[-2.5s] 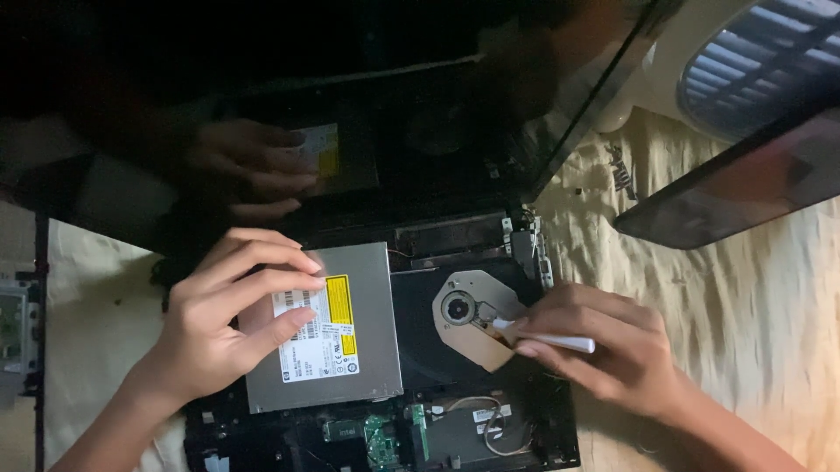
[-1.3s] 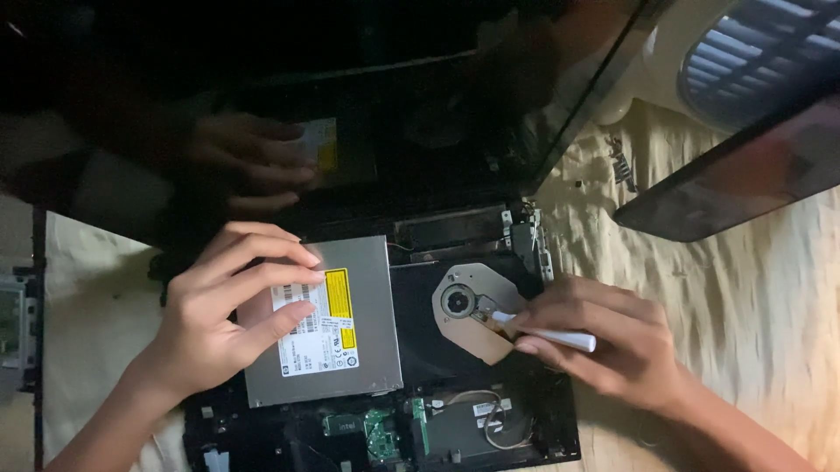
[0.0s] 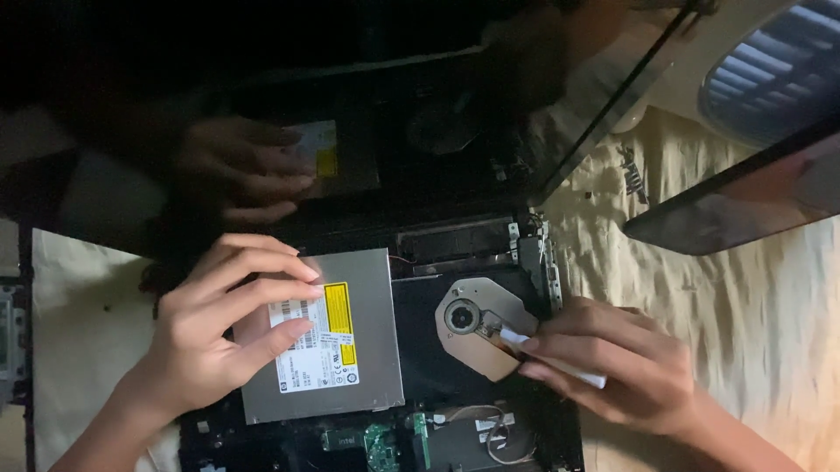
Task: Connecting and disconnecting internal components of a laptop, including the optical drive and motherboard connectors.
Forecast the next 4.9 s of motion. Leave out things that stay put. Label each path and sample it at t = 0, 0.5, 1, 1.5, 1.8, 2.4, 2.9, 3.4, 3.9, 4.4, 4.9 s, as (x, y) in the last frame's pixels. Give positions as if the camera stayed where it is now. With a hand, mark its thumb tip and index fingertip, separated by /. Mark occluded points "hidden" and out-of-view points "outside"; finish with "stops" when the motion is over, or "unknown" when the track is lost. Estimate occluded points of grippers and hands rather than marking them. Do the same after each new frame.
small white screwdriver: (553, 361) (553, 365) (551, 361) (551, 364) (552, 366) (550, 365) (547, 367) (546, 362) (557, 346) (554, 322) (564, 323)
right hand: (524, 376)/(531, 346) (525, 382)/(531, 353) (521, 375)/(528, 349) (522, 378)/(530, 349) (523, 382)/(532, 352) (522, 386)/(528, 352) (525, 393)/(532, 360) (530, 388)/(543, 359) (556, 367)/(559, 343) (559, 327)/(558, 308) (577, 324)/(569, 313)

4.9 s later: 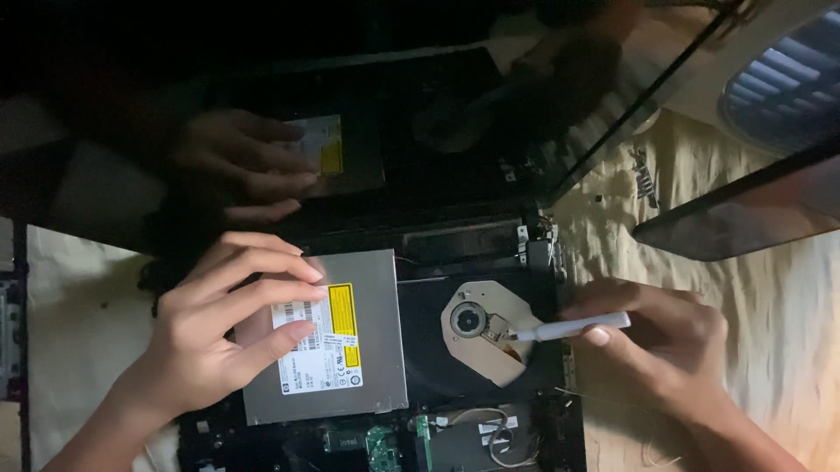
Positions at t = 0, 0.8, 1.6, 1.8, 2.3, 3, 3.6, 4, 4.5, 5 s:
small white screwdriver: (571, 328) (570, 358) (557, 359) (551, 366) (553, 358) (551, 363) stops
right hand: (585, 329)/(576, 318) (567, 373)/(571, 351) (557, 382)/(558, 358) (554, 397)/(541, 364) (552, 378)/(568, 349) (563, 374)/(553, 361) (550, 381)/(558, 355) (548, 385)/(557, 358) (553, 395)/(565, 366) (548, 395)/(564, 364)

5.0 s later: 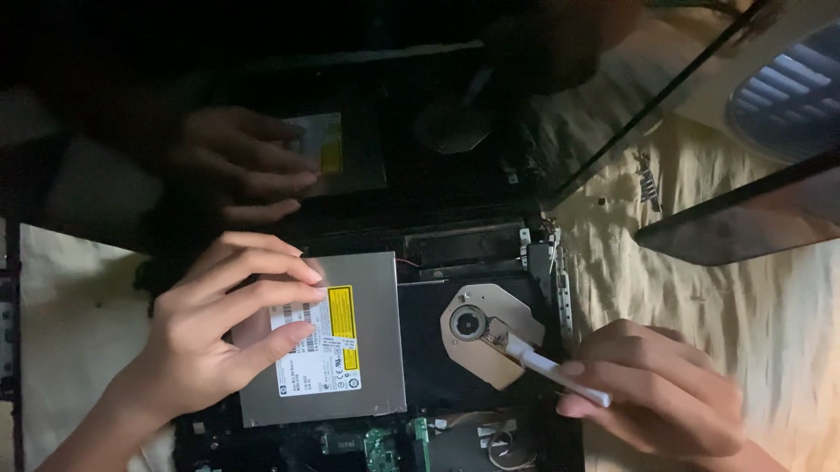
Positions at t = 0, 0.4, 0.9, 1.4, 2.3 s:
right hand: (554, 400)/(571, 369) (555, 405)/(568, 370) (549, 403)/(564, 373) (550, 412)/(562, 386) (554, 415)/(567, 384)

